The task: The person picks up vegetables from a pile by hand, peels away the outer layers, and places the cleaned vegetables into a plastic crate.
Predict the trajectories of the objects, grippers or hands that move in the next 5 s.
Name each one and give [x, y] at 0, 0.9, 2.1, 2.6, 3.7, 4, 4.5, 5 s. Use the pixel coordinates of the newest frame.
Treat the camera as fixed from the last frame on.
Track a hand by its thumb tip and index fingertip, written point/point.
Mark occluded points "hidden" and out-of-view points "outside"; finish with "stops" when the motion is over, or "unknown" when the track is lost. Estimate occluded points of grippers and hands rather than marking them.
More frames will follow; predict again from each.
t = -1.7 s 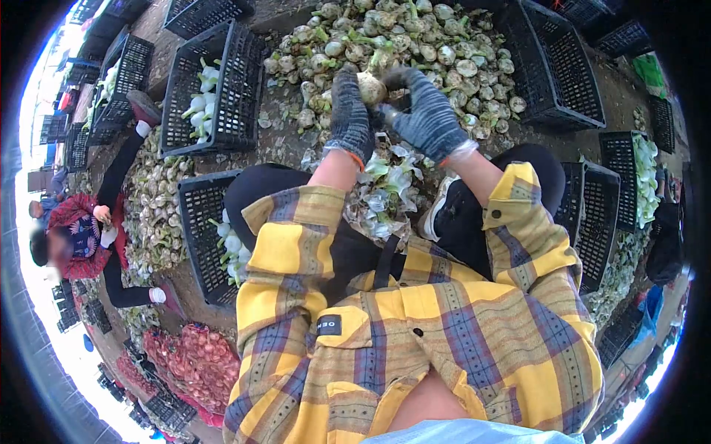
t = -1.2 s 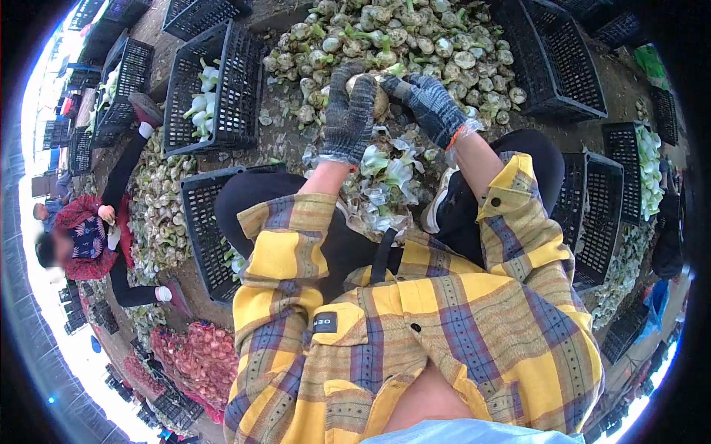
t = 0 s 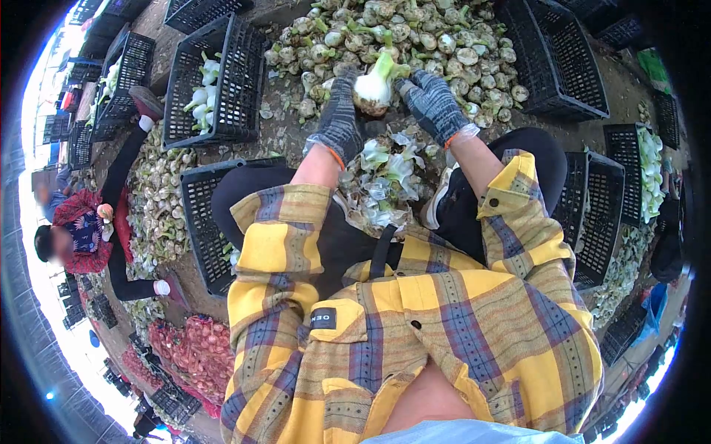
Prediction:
white onion with green stem: [373, 90] [375, 93] [368, 114] [368, 111] [347, 98] [329, 100] [177, 80] hidden
left hand: [352, 69]/[374, 79] [368, 78]/[376, 77] [365, 92]/[363, 81] [367, 82]/[357, 84] [331, 79]/[339, 77] [309, 84]/[332, 81] [150, 102]/[177, 74] [330, 74]/[343, 78]
right hand: [402, 83]/[402, 80] [403, 92]/[404, 81] [380, 102]/[384, 112] [389, 109]/[391, 105] [423, 71]/[421, 74] [385, 138]/[389, 130] [399, 144]/[406, 135] [460, 105]/[468, 98]

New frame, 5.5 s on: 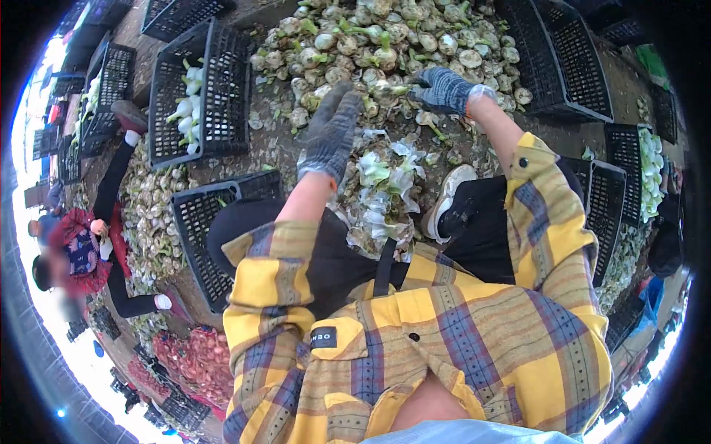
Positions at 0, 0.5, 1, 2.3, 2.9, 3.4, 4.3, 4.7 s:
small white onion with green stem: [383, 88] [358, 104] [359, 108] [365, 106] [362, 111] [349, 117] [350, 118] [349, 122]
left hand: [351, 96]/[351, 88] [349, 109]/[349, 90] [349, 108]/[349, 94] [349, 99]/[365, 104] [351, 103]/[368, 102] [331, 97]/[352, 97] [339, 102]/[347, 85] [343, 99]/[332, 85]
right hand: [413, 90]/[415, 80] [368, 104]/[387, 122] [370, 108]/[379, 121] [384, 102]/[386, 96] [389, 102]/[386, 103] [387, 110]/[382, 107] [361, 116]/[368, 124] [366, 122]/[366, 119]

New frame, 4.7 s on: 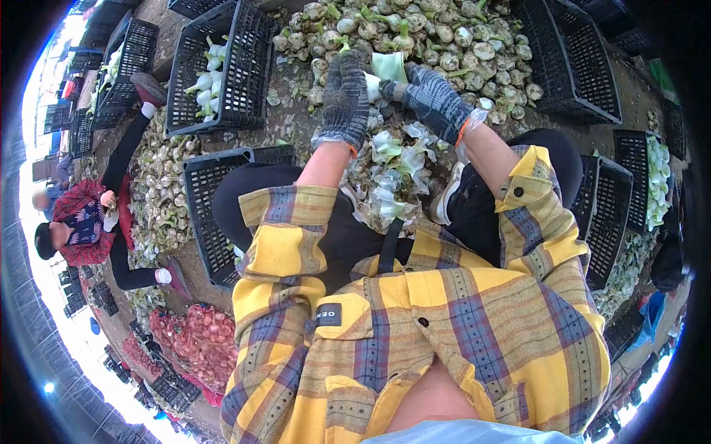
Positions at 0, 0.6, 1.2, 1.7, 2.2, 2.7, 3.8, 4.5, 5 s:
small white onion with green stem: [367, 84] [351, 81] [366, 84] [363, 87] [352, 82] [358, 82] [213, 124] hidden hidden
left hand: [363, 61]/[354, 51] [326, 56]/[341, 54] [347, 57]/[357, 56] [343, 54]/[345, 59] [328, 57]/[339, 58] [332, 55]/[344, 60] [229, 95]/[224, 88] [318, 57]/[322, 56] [375, 74]/[373, 68]
right hand: [383, 83]/[383, 84] [385, 84]/[398, 93] [383, 85]/[379, 84] [379, 87]/[375, 85] [383, 95]/[378, 84] [381, 99]/[382, 91] [404, 130]/[413, 122] [497, 103]/[502, 105] [429, 65]/[423, 59]

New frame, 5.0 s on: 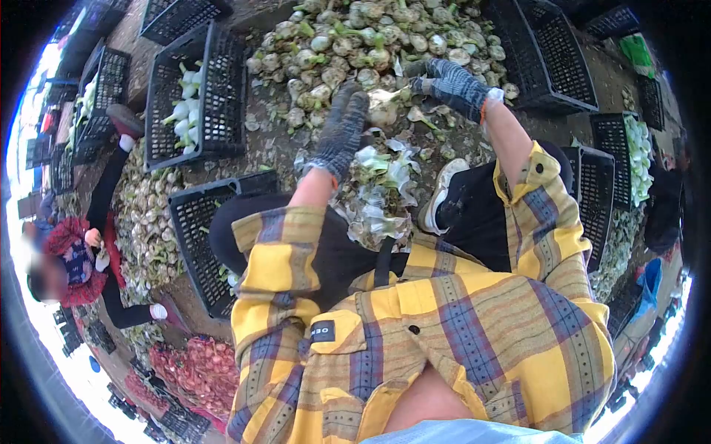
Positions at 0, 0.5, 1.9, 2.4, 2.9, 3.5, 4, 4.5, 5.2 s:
large white onion with green stem: [384, 108] [346, 111] [347, 115] [352, 112] [339, 121] [313, 113] [340, 142] stops
left hand: [361, 97]/[357, 89] [329, 109]/[320, 92] [326, 103]/[337, 102] [337, 110]/[345, 110] [338, 114]/[341, 107] [278, 103]/[307, 97] [320, 109]/[332, 104] [328, 114]/[343, 110] [329, 112]/[339, 101]
right hand: [413, 83]/[406, 75] [349, 106]/[361, 113] [372, 109]/[373, 103] [372, 107]/[367, 104] [362, 112]/[368, 103] [401, 123]/[401, 107] [347, 125]/[350, 125] [363, 132]/[367, 132] [372, 116]/[367, 124]

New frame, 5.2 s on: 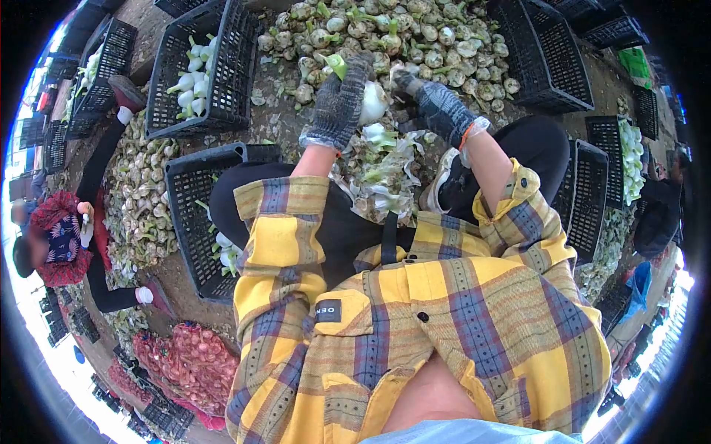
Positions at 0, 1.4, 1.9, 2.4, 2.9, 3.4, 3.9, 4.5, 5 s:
large white onion with green stem: [369, 100] [361, 97] [360, 91] [333, 90] [182, 52] hidden hidden hidden hidden
left hand: [360, 67]/[366, 63] [346, 63]/[356, 67] [344, 70]/[356, 78] [312, 72]/[335, 70] [154, 71]/[196, 40] [308, 37]/[325, 39] [329, 51]/[326, 51] [350, 45]/[351, 42] [346, 45]/[350, 42]
right hand: [398, 78]/[390, 88] [411, 82]/[401, 82] [395, 83]/[389, 80] [395, 136]/[393, 120] [396, 121]/[401, 117] [390, 31]/[406, 14] [389, 26]/[388, 27] [378, 40]/[375, 59] [375, 40]/[371, 61]

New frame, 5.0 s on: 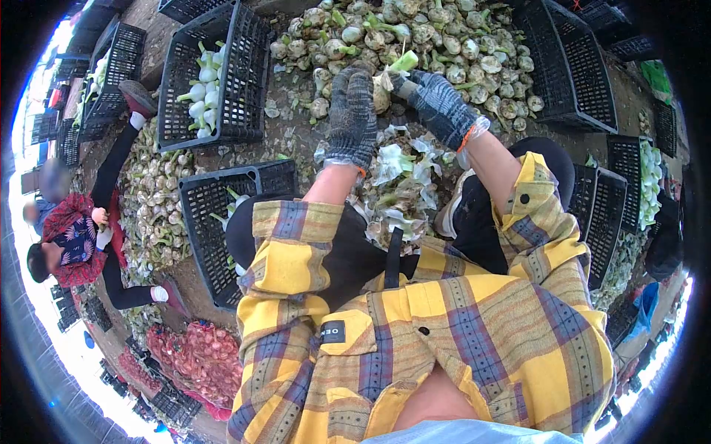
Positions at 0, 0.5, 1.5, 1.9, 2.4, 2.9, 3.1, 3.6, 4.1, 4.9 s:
white onion with long green stem: [379, 91] [375, 93] [380, 91] [373, 91] [351, 88] [369, 100] [373, 103] [373, 94] [369, 102] [319, 103]
left hand: [359, 78]/[364, 72] [342, 77]/[371, 80] [386, 88]/[383, 82] [382, 85]/[376, 78] [336, 73]/[348, 76] [355, 74]/[365, 71] [360, 79]/[360, 80] [362, 74]/[358, 78] [350, 72]/[352, 76] [298, 83]/[310, 81]
right hand: [392, 75]/[388, 95] [396, 94]/[393, 84] [414, 94]/[406, 82] [402, 88]/[401, 85] [425, 66]/[417, 63] [385, 91]/[388, 100] [390, 97]/[391, 102] [400, 85]/[404, 81] [396, 88]/[383, 84] [398, 163]/[392, 153]

